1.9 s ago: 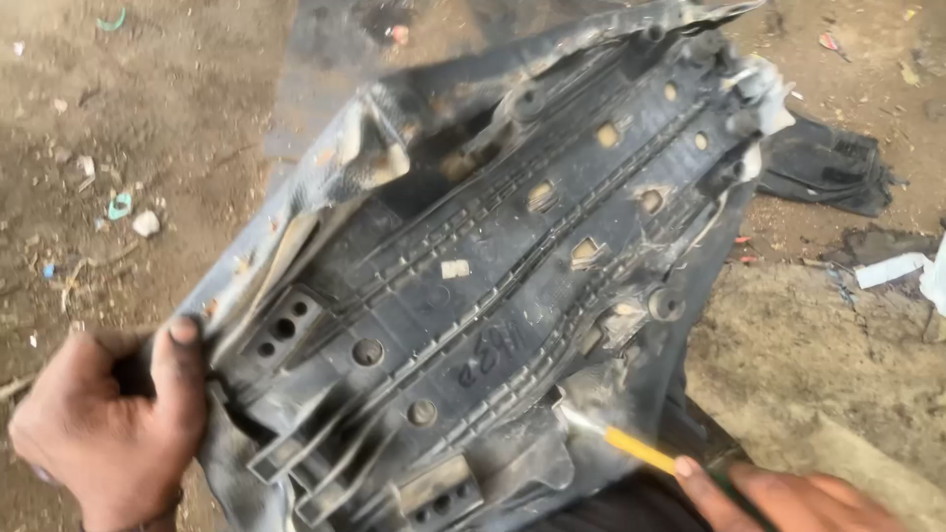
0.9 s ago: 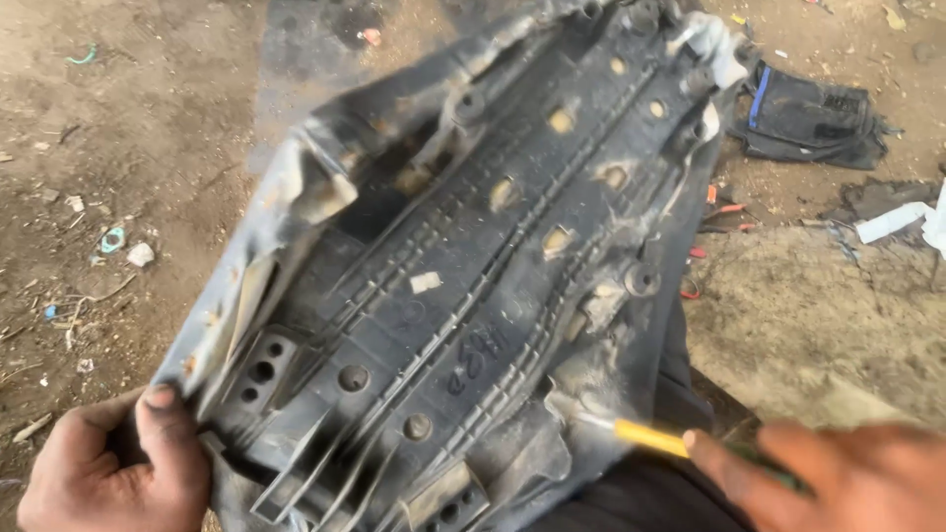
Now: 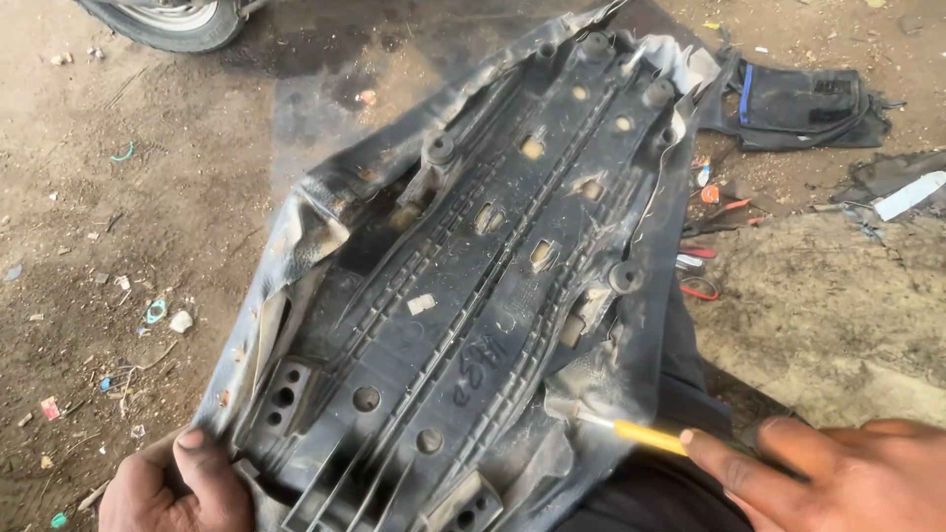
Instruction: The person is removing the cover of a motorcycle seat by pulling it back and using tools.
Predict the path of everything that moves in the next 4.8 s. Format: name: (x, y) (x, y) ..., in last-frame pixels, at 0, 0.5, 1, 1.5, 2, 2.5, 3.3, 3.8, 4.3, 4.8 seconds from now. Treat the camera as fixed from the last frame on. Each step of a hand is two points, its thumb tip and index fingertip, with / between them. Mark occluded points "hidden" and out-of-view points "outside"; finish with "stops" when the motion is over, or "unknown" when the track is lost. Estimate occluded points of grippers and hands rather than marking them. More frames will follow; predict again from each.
black plastic motorcycle seat base: (461, 288) (467, 288) (462, 297) (472, 304) (468, 305) (470, 292) (471, 284) (481, 284) (472, 288) (469, 279)
worn grey-black seat cover: (307, 229) (318, 216) (310, 238) (330, 250) (309, 264) (330, 242) (318, 233) (340, 237) (313, 245) (321, 239)
yellow and green screwdriver: (677, 443) (667, 449) (702, 417) (705, 434) (705, 512) (735, 455) (678, 438) (733, 426) (723, 395) (677, 420)
left hand: (198, 429)/(189, 450) (185, 414)/(186, 431) (503, 463)/(492, 416) (555, 430)/(549, 420) (551, 440)/(544, 424) (556, 419)/(554, 390) (561, 402)/(557, 396) (566, 405)/(567, 385) (566, 409)/(564, 400) (562, 410)/(559, 397)
right hand: (750, 506)/(695, 452) (691, 486)/(681, 441) (770, 443)/(710, 402) (781, 450)/(710, 422) (739, 518)/(764, 508) (771, 492)/(748, 445) (710, 483)/(687, 428) (771, 455)/(742, 420) (772, 406)/(731, 392) (689, 451)/(691, 420)

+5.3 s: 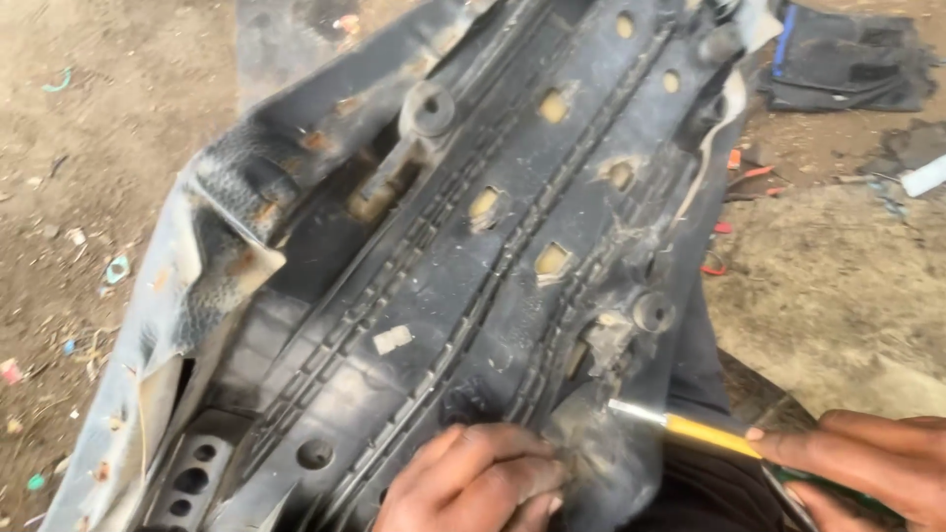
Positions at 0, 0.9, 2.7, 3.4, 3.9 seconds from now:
black plastic motorcycle seat base: (443, 281) (449, 278) (402, 292) (420, 305) (375, 325)
worn grey-black seat cover: (214, 229) (227, 223) (614, 379) (654, 385) (616, 419)
yellow and green screwdriver: (742, 445) (754, 409) hidden (691, 513) (694, 520)
right hand: (793, 494)/(756, 446) (815, 440)/(771, 397) (706, 505)/(700, 476) (715, 509)/(718, 495) (698, 333)/(691, 301)

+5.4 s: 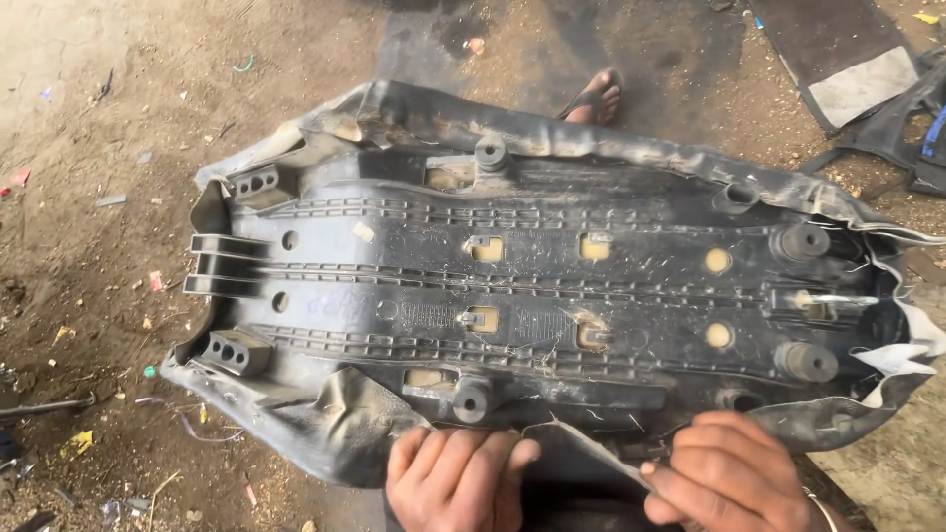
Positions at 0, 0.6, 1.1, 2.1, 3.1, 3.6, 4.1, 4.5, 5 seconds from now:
black plastic motorcycle seat base: (540, 288) (525, 295) (517, 273) (509, 256) (563, 252) (561, 280) (543, 300) (474, 296) (470, 330)
worn grey-black seat cover: (569, 451) (597, 490) (603, 479) (673, 456) (457, 325) (423, 364) (377, 389) (272, 314) (270, 318)
left hand: (530, 435)/(506, 430) (539, 496)/(507, 472) (483, 501)/(499, 465) (462, 422)/(455, 416) unknown
right hand: (635, 484)/(651, 463) (685, 505)/(678, 484) (711, 529)/(692, 489) (885, 484)/(874, 434) outside outside outside outside outside

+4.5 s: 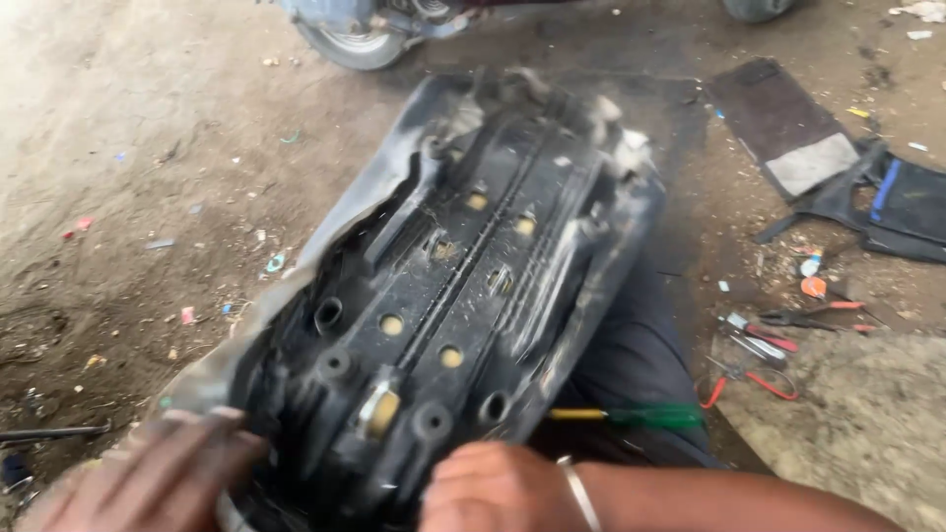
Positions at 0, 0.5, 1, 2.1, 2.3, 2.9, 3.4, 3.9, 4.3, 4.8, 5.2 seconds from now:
black plastic motorcycle seat base: (458, 296) (453, 291) (430, 294) (397, 279) (388, 280) (391, 282) (389, 276) (415, 277) (378, 276) (420, 270) (422, 272)
worn grey-black seat cover: (303, 288) (311, 274) (287, 281) (264, 233) (257, 230) (269, 230) (272, 224) (354, 467) (222, 490) (413, 430) (445, 417)
left hand: (226, 479)/(224, 433) outside/(368, 516) outside/(395, 529) (338, 456)/(311, 422) (323, 456)/(312, 431) (326, 458)/(314, 444) (325, 468)/(316, 456) (369, 517)/(370, 500) (355, 447)/(345, 412) (409, 472)/(400, 455) (434, 453)/(439, 436)
right hand: outside outside/(411, 519) (428, 494)/(397, 483) (362, 435)/(359, 423) (363, 430)/(353, 425) (357, 445)/(354, 435) (352, 451)/(356, 437) (392, 452)/(379, 426) (385, 425)/(369, 411) (441, 430)/(433, 378) (491, 401)/(482, 382)

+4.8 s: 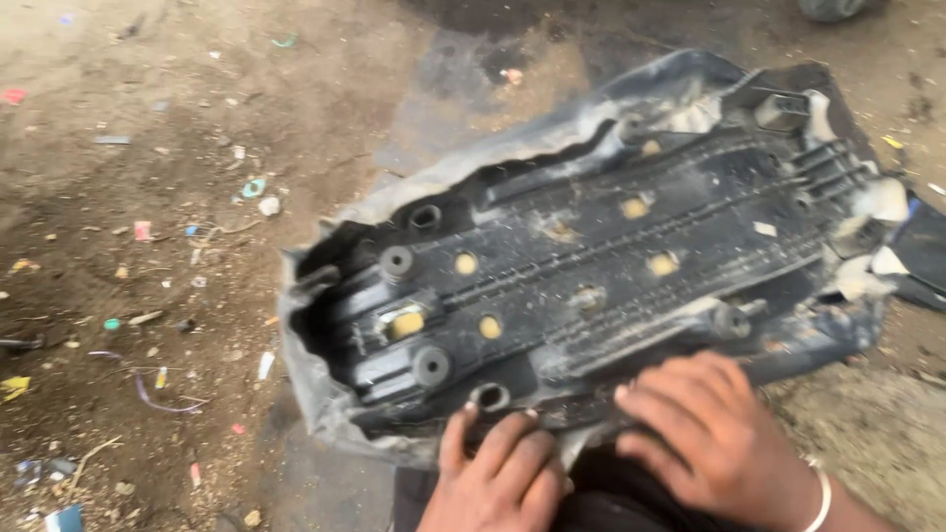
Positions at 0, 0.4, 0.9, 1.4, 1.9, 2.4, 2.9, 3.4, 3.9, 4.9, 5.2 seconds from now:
black plastic motorcycle seat base: (591, 266) (583, 266) (562, 270) (578, 258) (578, 267) (585, 255) (608, 258) (707, 244) (681, 259) (679, 249) (663, 261)
worn grey-black seat cover: (576, 440) (609, 429) (664, 419) (555, 416) (663, 453) (828, 452) (779, 453) (825, 425) (681, 422) (793, 411) (790, 423)
left hand: (560, 481)/(552, 462) (599, 467)/(605, 449) (615, 466)/(618, 452) (485, 442)/(484, 432) (615, 477)/(623, 451) (770, 498)/(763, 460) (711, 497)/(709, 501) (756, 401)/(785, 381) (577, 435)/(594, 412) (762, 448)/(762, 425) (724, 469)/(728, 459)
right hand: (619, 446)/(622, 392) (662, 419)/(658, 400) (746, 389)/(729, 359) (688, 437)/(705, 431) (724, 486)/(731, 404) (821, 528)/(855, 516) (884, 434)/(855, 399) (917, 457)/(874, 445) (827, 432)/(842, 379) (791, 456)/(753, 453) (734, 527)/(716, 452)

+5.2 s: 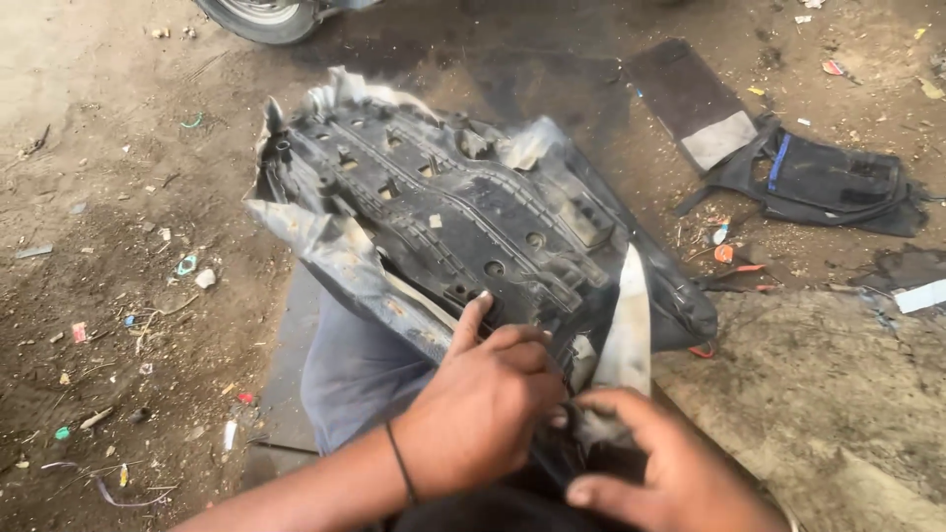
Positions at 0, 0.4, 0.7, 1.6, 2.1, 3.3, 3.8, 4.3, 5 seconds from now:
black plastic motorcycle seat base: (458, 229) (480, 219) (508, 204) (498, 163) (504, 178) (469, 182) (444, 195) (379, 205) (322, 227)
worn grey-black seat cover: (613, 362) (623, 338) (603, 299) (520, 249) (505, 266) (448, 288) (432, 333) (404, 350) (501, 330)
left hand: (539, 427)/(542, 416) (564, 420)/(561, 395) (596, 336)/(597, 332) (493, 239)/(487, 236) (475, 235)/(474, 236) (477, 314)/(479, 292) (376, 246)/(327, 228) (269, 177)/(236, 166) (98, 112)/(105, 149)
right hand: (578, 483)/(568, 408) (604, 414)/(592, 386) (640, 334)/(623, 309) (532, 269)/(516, 260) (534, 290)/(513, 285) (527, 298)/(545, 289) (476, 360)/(517, 362) (453, 395)/(511, 393) (588, 347)/(584, 335)

